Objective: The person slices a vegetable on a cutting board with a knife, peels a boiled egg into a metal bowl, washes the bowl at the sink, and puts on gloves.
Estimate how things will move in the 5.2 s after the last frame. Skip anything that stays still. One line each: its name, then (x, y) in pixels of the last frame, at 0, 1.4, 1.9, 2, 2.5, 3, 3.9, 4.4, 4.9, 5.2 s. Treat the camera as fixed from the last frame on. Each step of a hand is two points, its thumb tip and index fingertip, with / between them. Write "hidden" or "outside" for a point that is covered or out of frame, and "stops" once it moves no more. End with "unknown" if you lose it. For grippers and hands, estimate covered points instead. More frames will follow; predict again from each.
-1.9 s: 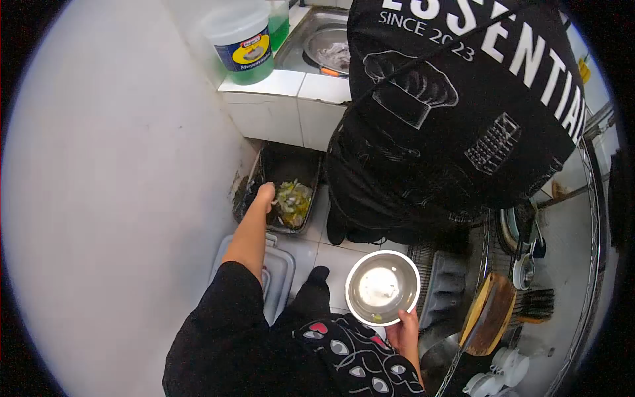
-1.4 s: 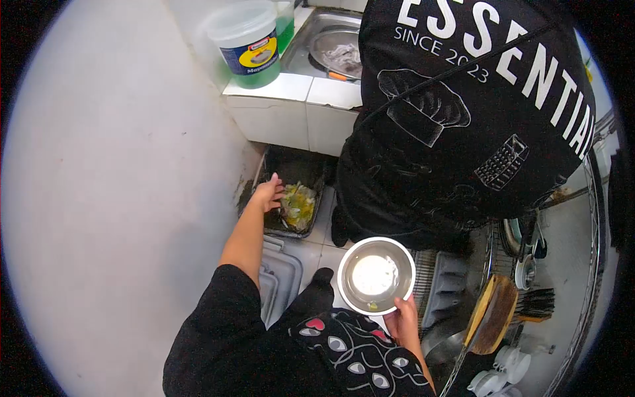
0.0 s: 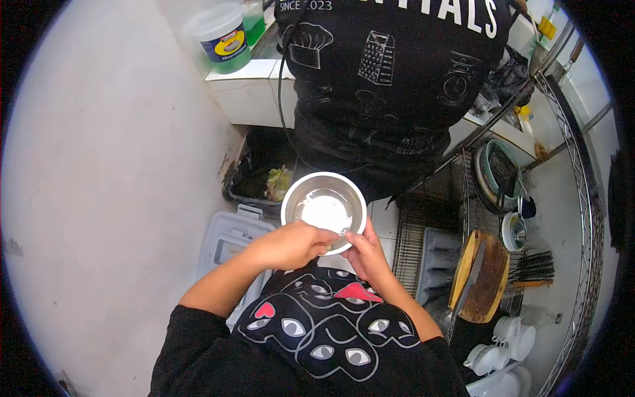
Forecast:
small metal bowl: (323, 211) (340, 210) (339, 212) (337, 211) (335, 198) (381, 222) (440, 274) (434, 268) (398, 256) (326, 234)
left hand: (323, 251)/(336, 242) (245, 156)/(250, 153) (252, 153)/(249, 151) (254, 149)/(246, 151) (277, 181)/(283, 180) (353, 217)/(356, 194) (421, 271)/(432, 246) (415, 268)/(425, 241) (371, 263)/(376, 230) (296, 253)/(294, 218)
right hand: (348, 235)/(353, 208) (359, 234)/(368, 212) (356, 238)/(369, 214) (355, 238)/(367, 213) (358, 225)/(366, 199) (396, 251)/(405, 227) (443, 300)/(454, 278) (438, 293)/(449, 273) (419, 278)/(423, 254) (410, 266)/(405, 249)

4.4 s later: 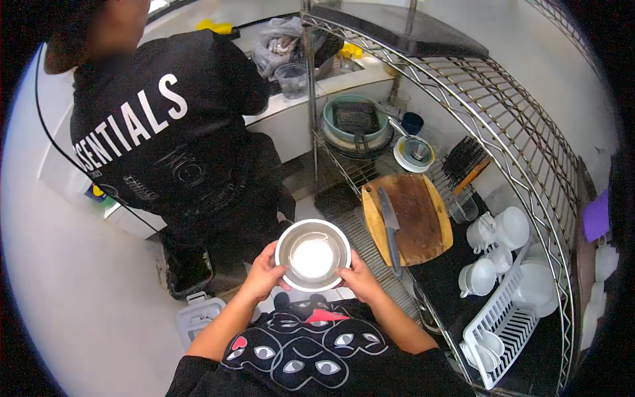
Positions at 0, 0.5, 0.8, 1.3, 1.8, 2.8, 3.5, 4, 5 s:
small metal bowl: (313, 255) (265, 269) (209, 287) (120, 263) (121, 199) (127, 181) (130, 165) (132, 162) (137, 160)
left hand: (288, 268)/(286, 241) (248, 287)/(238, 262) (200, 310)/(187, 289) (119, 284)/(112, 273) (118, 213)/(115, 210) (138, 196)/(132, 191) (136, 171)/(137, 171) (140, 165)/(140, 167) (142, 161)/(145, 165)
right hand: (335, 271)/(337, 247) (294, 274)/(290, 252) (291, 268)/(283, 257) (283, 255)/(279, 250) (283, 240)/(285, 239) (264, 269)/(268, 266) (271, 270)/(270, 267) (259, 272)/(261, 267) (247, 270)/(250, 266)

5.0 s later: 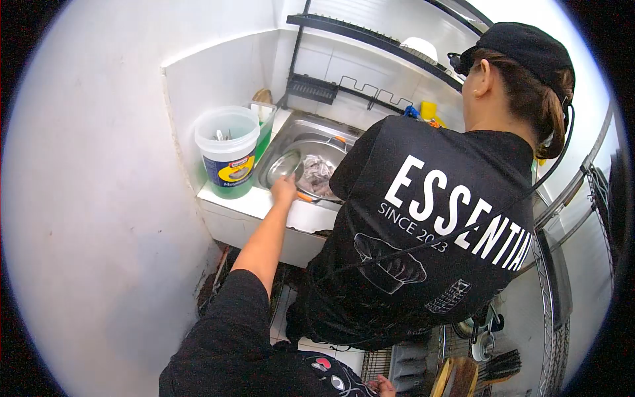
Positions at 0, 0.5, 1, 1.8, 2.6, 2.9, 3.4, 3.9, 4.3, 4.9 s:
small metal bowl: (284, 167) (283, 164) (279, 161) (272, 159) (267, 189) (290, 215) (392, 323) outside (541, 394) hidden
left hand: (291, 174)/(288, 180) (289, 169)/(290, 178) (280, 163)/(284, 170) (267, 166)/(278, 171) (267, 207)/(265, 197) (277, 214)/(268, 204) unknown

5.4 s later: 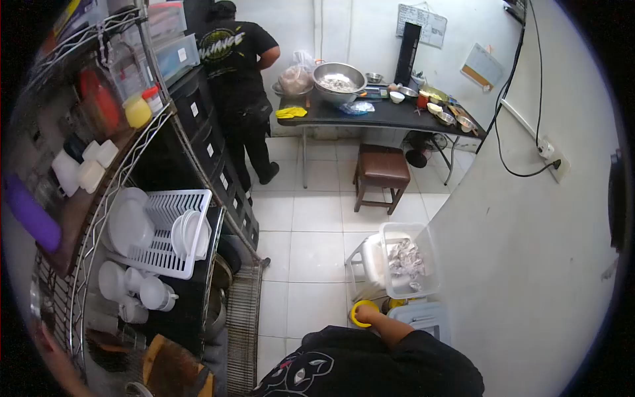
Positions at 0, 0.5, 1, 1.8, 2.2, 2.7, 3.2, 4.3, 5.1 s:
yellow and gray cloth: (291, 112) (291, 112) (291, 112) (291, 112) (291, 112) (292, 114) (359, 114) (381, 94) (394, 117)
right hand: (353, 317)/(354, 314) (364, 321)/(365, 319) (359, 283)/(359, 281) (383, 253)/(382, 252) (363, 206)/(364, 207) (358, 177)/(359, 179) (355, 128)/(354, 127) (377, 101)/(381, 102) (398, 119)/(398, 119)

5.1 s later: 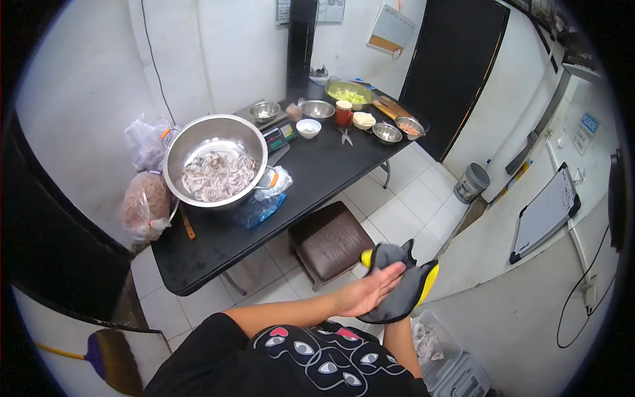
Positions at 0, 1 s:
yellow and gray cloth: (399, 283) (377, 271)
left hand: (384, 278)/(404, 267) (368, 281)/(367, 263)
right hand: (400, 272)/(392, 259) (388, 263)/(390, 255)

